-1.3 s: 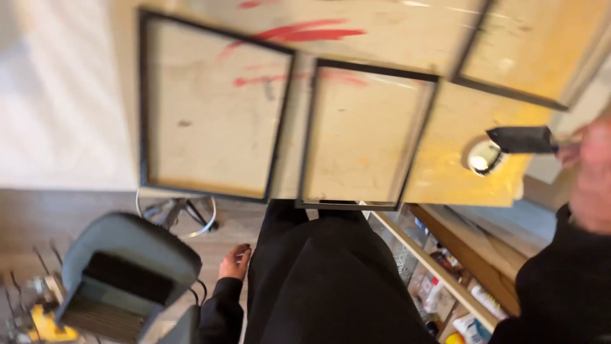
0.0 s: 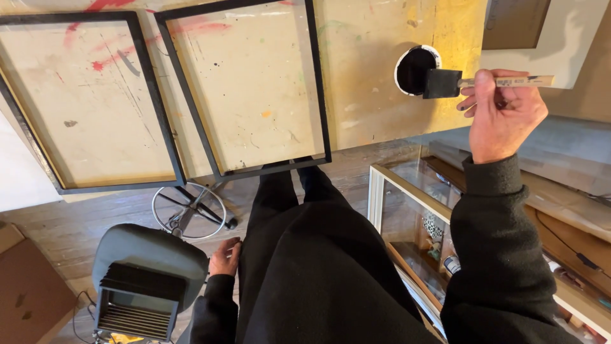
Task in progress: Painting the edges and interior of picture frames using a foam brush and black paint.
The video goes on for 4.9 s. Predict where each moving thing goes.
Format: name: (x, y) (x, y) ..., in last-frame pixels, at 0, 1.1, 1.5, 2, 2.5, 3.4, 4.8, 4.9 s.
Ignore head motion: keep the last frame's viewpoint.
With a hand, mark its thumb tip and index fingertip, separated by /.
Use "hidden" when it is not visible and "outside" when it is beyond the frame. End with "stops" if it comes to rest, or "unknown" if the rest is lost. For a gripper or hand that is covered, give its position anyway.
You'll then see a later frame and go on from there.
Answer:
black foam brush with wooden handle: (473, 83) (178, 102) (146, 81) (159, 84) (157, 71) (187, 129) (169, 133) (186, 145)
left hand: (239, 244)/(237, 238) (192, 248)/(192, 243) (162, 254)/(164, 249) (158, 250)/(160, 245) (156, 252)/(158, 247) (159, 251)/(161, 247) (207, 266)/(208, 261) (213, 267)/(214, 261)
right hand: (486, 75)/(480, 82) (188, 107)/(183, 99) (156, 94)/(140, 82) (164, 95)/(153, 82) (163, 82)/(152, 71) (187, 134)/(184, 124) (177, 152)/(166, 138) (193, 161)/(183, 149)

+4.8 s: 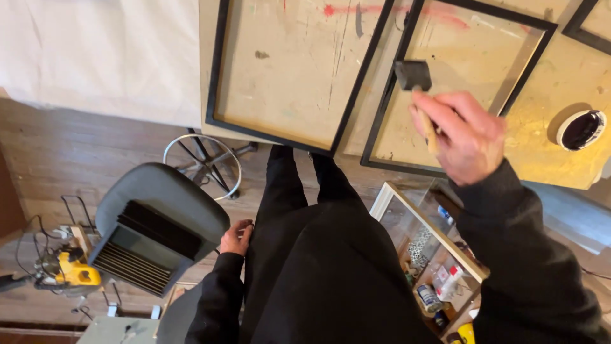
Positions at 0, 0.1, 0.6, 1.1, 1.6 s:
black foam brush with wooden handle: (419, 99) (414, 115) (424, 147) (386, 145) (387, 140)
left hand: (250, 227)/(250, 222) (256, 230)/(255, 224) (274, 231)/(272, 226) (277, 234)/(276, 229) (279, 237)/(277, 232)
right hand: (410, 119)/(414, 102) (408, 132)/(410, 118) (425, 144)/(426, 138) (381, 157)/(384, 149) (382, 150)/(386, 142)

